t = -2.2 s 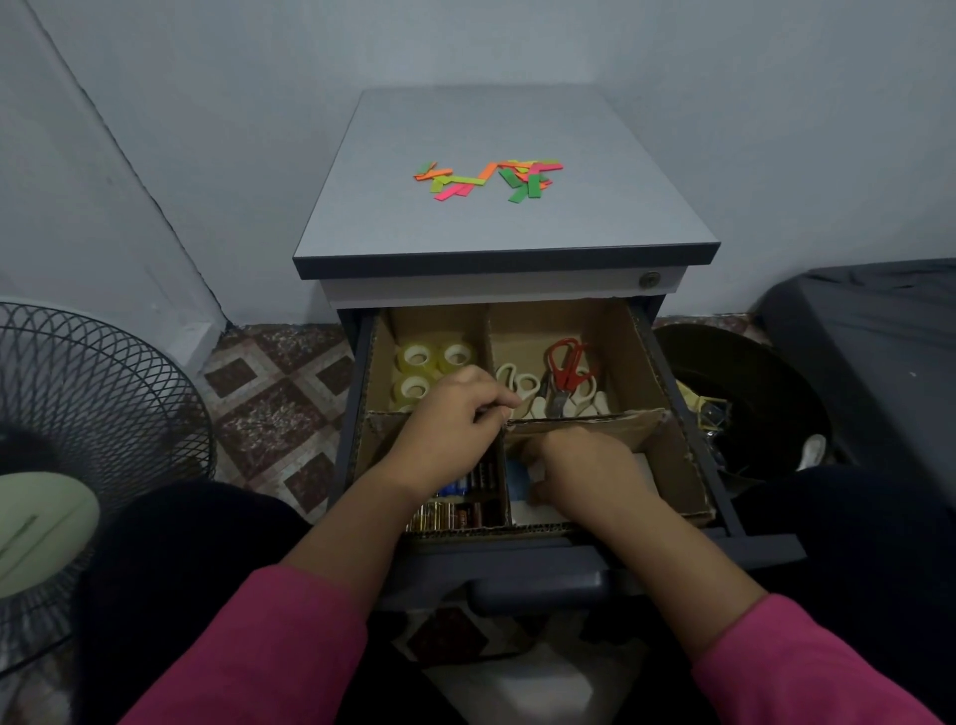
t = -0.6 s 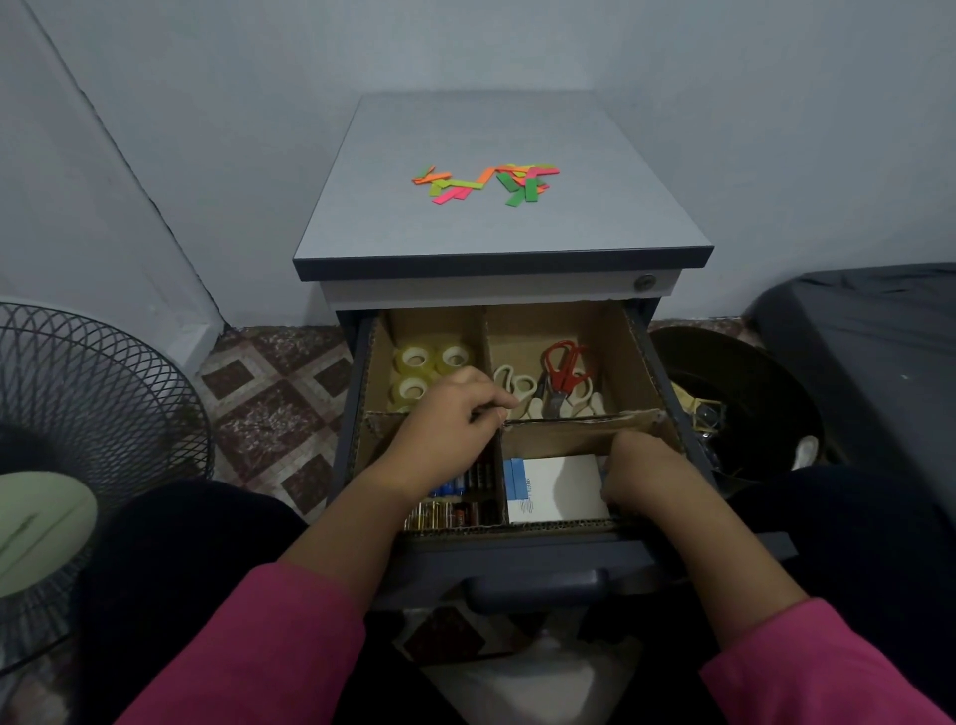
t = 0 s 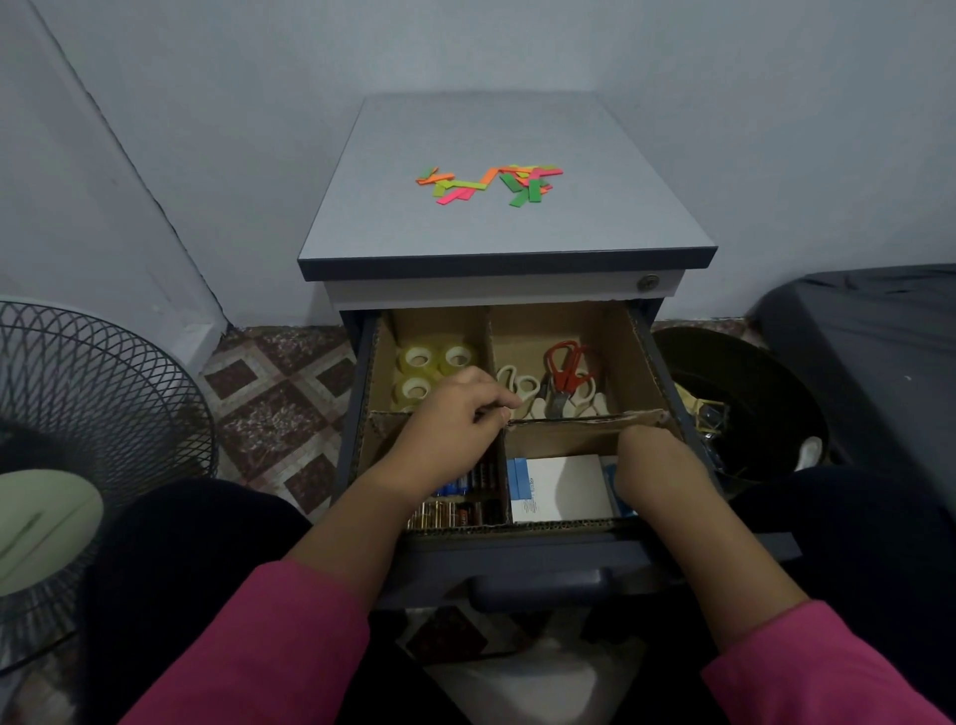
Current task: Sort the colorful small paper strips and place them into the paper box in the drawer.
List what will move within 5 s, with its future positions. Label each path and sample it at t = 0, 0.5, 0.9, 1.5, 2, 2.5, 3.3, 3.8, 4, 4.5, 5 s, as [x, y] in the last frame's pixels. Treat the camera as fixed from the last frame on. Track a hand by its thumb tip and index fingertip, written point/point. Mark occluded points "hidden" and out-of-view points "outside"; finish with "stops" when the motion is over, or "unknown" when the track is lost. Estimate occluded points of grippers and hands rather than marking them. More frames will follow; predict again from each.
blue paper strip: [611, 481] [610, 480] [579, 468] [551, 478] hidden hidden [536, 476] stops
left hand: [507, 405]/[525, 399] [508, 405]/[524, 399] [508, 405]/[524, 399] [495, 443]/[532, 452] [542, 475]/[536, 477] [542, 471]/[539, 473] [485, 391]/[513, 405] [465, 374]/[493, 384] [467, 376]/[493, 387] [469, 378]/[495, 391] [474, 381]/[500, 394]
right hand: [624, 461]/[627, 461] [618, 465]/[622, 466] [588, 479]/[601, 473] [550, 489]/[536, 451] [539, 473]/[536, 459] [537, 463]/[539, 455] [602, 449]/[597, 446] [630, 464]/[625, 466] [624, 475]/[632, 469] [521, 477]/[517, 474] [533, 484]/[533, 474]

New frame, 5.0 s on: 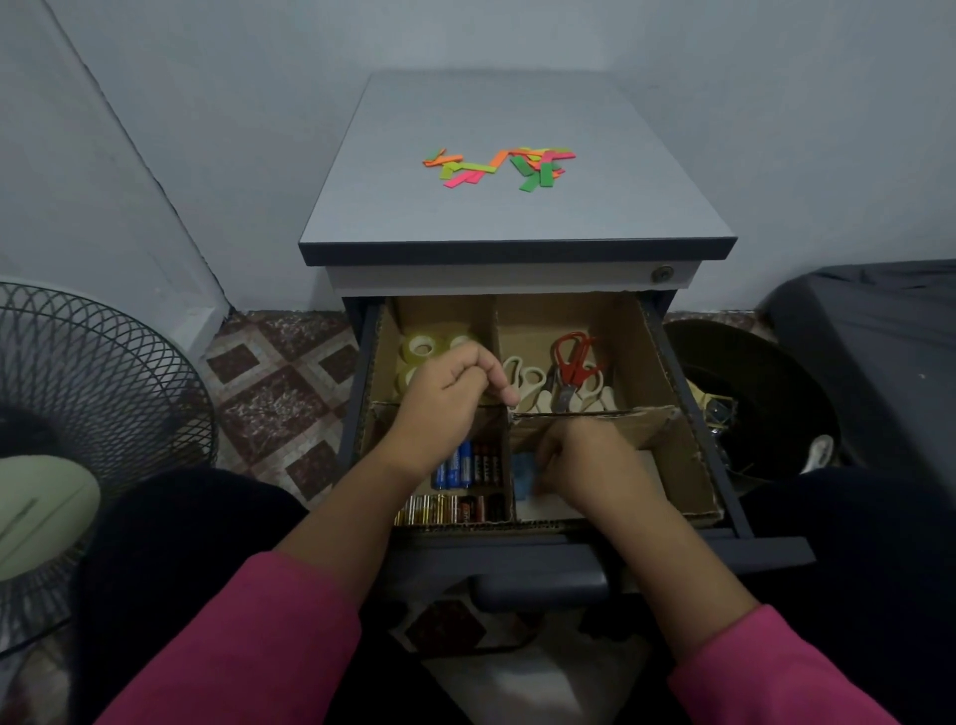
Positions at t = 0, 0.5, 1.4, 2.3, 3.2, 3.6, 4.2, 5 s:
right hand: [537, 480]/[537, 469] [516, 489]/[518, 465] [629, 465]/[634, 462] [540, 483]/[533, 448] [537, 490]/[531, 459] [534, 491]/[534, 463] [532, 490]/[528, 462] [536, 475]/[532, 464]

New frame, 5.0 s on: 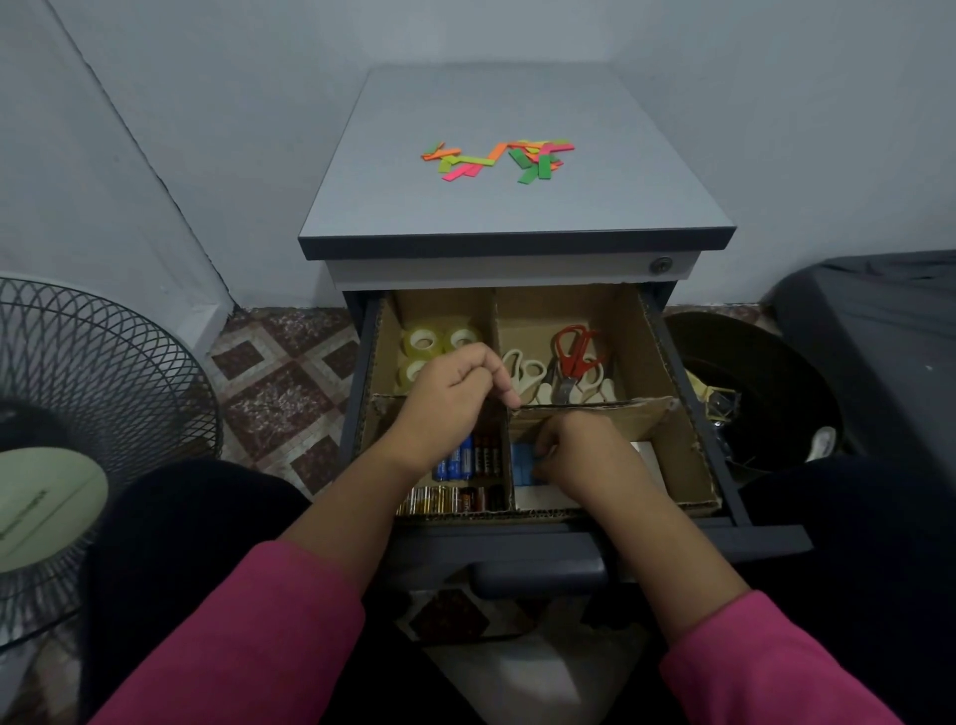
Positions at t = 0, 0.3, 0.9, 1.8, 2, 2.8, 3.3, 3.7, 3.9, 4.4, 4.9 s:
pink paper strip: [456, 173] [456, 173] [456, 173] [456, 173] [456, 173] [467, 122] [500, 134] stops
pink paper strip: hidden hidden hidden hidden hidden [539, 149] [525, 158] [512, 165] [510, 164] [507, 192] [507, 192]
green paper strip: [520, 158] [520, 158] [520, 158] [520, 158] [520, 158] [520, 158] [518, 141] [491, 107] stops
left hand: [484, 373]/[512, 390] [490, 381]/[526, 391] [492, 269]/[518, 250] [445, 160]/[450, 176] [430, 149]/[437, 171] [451, 140]/[444, 171] [451, 153]/[449, 174] [447, 149]/[445, 169] [461, 146]/[470, 157] [447, 154]/[442, 170] [478, 150]/[474, 168]
right hand: [537, 466]/[532, 455] [534, 436]/[533, 445] [538, 268]/[531, 272] [507, 173]/[502, 177] [541, 127]/[534, 132] [557, 139]/[543, 140] [551, 137]/[543, 145] [529, 159]/[528, 172] [521, 159]/[520, 162] [576, 144]/[563, 149] [564, 136]/[560, 139]

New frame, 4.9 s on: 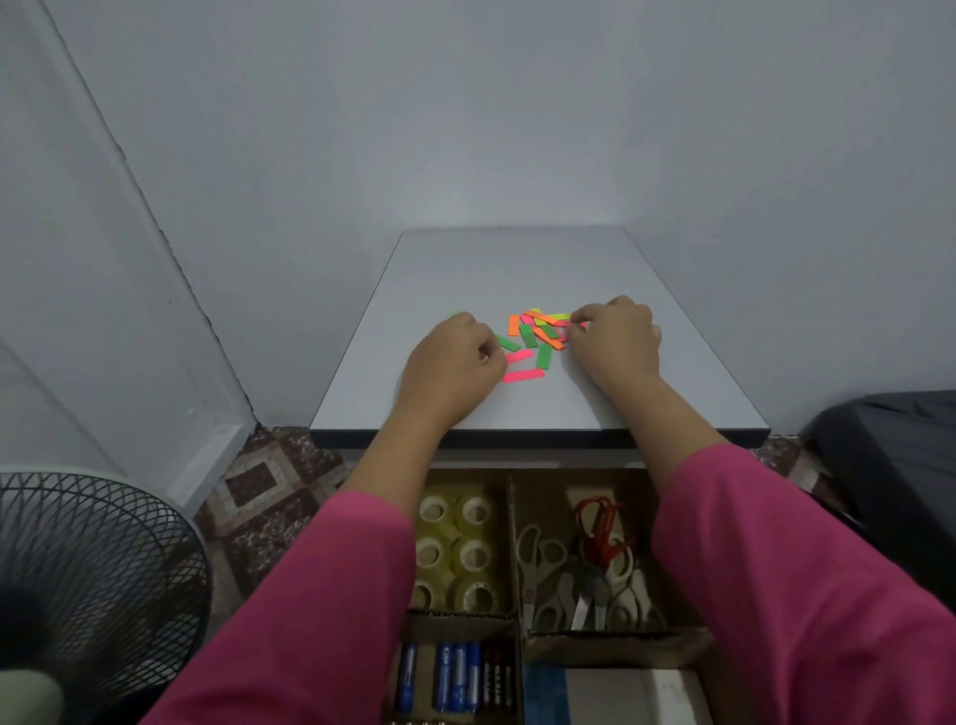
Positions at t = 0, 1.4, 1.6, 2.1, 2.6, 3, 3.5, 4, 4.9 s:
pink paper strip: hidden hidden hidden [558, 330] [556, 321] [534, 368] stops
left hand: [493, 337]/[489, 352] [477, 333]/[490, 332] [478, 333]/[491, 333] [501, 344]/[507, 344] [475, 335]/[494, 332] [497, 333]/[513, 321] [514, 331]/[516, 324] [501, 338]/[520, 342] [478, 334]/[493, 337]
right hand: [579, 315]/[575, 313] [559, 326]/[569, 339] [567, 332]/[582, 330] [567, 336]/[572, 340] [577, 331]/[574, 337] [551, 330]/[542, 328] [569, 326]/[554, 322] [534, 322]/[542, 318] [534, 356]/[521, 350]

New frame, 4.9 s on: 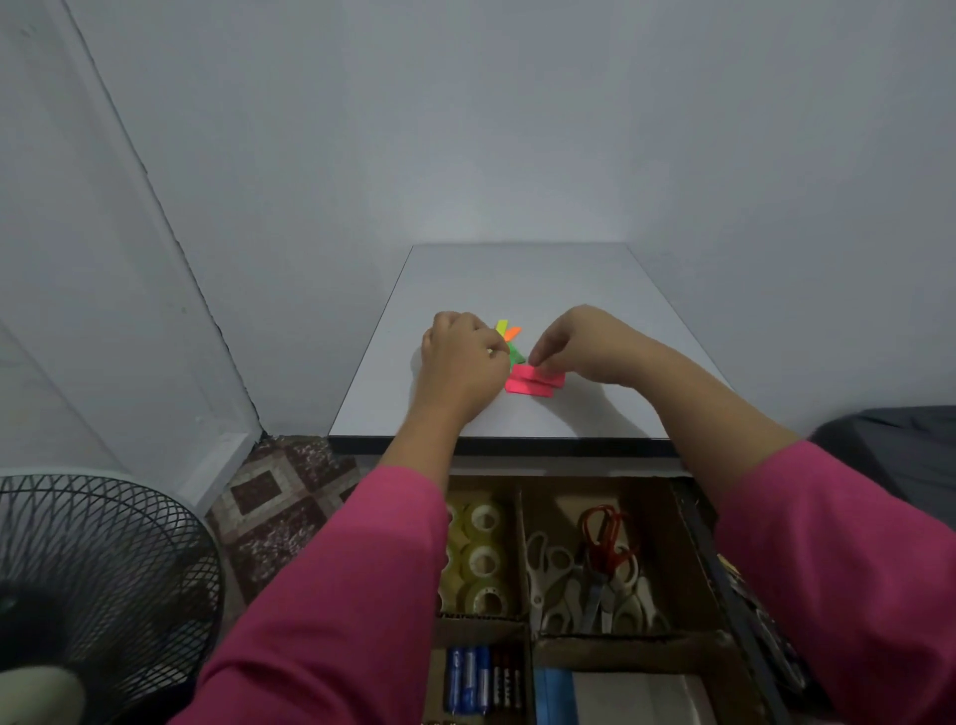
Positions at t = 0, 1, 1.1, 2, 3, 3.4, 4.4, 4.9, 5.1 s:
pink paper strip: [524, 378] [523, 382] [522, 377] [545, 392] [607, 609] outside hidden hidden hidden
pink paper strip: [529, 390] [536, 390] [533, 388] [606, 442] outside outside stops
pink paper strip: [544, 380] [539, 385] [536, 381] [601, 436] outside outside outside outside outside
left hand: [490, 346]/[504, 349] [514, 378]/[511, 384] [507, 375]/[504, 386] [519, 391]/[529, 381] [581, 602]/[596, 595] [663, 702]/[682, 697] [577, 642]/[611, 640] [580, 639]/[609, 634] [566, 638]/[604, 644]
right hand: [544, 368]/[530, 362] [526, 378]/[522, 374] [531, 372]/[523, 365] [590, 433]/[593, 435] [694, 690]/[690, 687] [718, 644]/[701, 655] [688, 693]/[681, 700] [702, 698]/[697, 710] [685, 693]/[665, 704]

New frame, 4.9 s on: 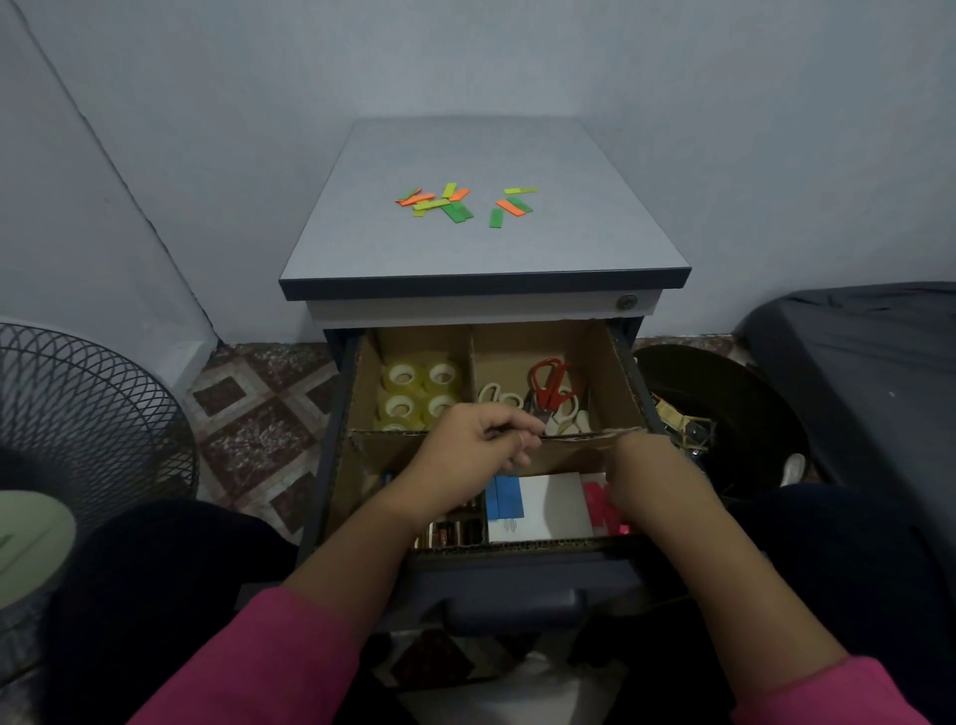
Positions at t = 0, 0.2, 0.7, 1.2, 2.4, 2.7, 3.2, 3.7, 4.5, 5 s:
pink paper strip: [596, 501] [597, 500] [558, 511] [550, 501] [539, 493] [537, 484] stops
left hand: [521, 433]/[545, 425] [510, 433]/[540, 427] [526, 491]/[510, 499] [530, 487]/[505, 499] [531, 492]/[513, 497] [529, 482]/[520, 488] [490, 428]/[510, 454] [486, 431]/[507, 454] [528, 503]/[538, 506] [531, 507]/[536, 511]
right hand: [622, 477]/[618, 487] [609, 475]/[593, 486] [565, 512]/[549, 486] [549, 510]/[530, 490] [532, 491]/[524, 480] [557, 485]/[552, 477] [611, 475]/[604, 479] [610, 478]/[609, 489] [583, 481]/[578, 497] [584, 473]/[575, 474]

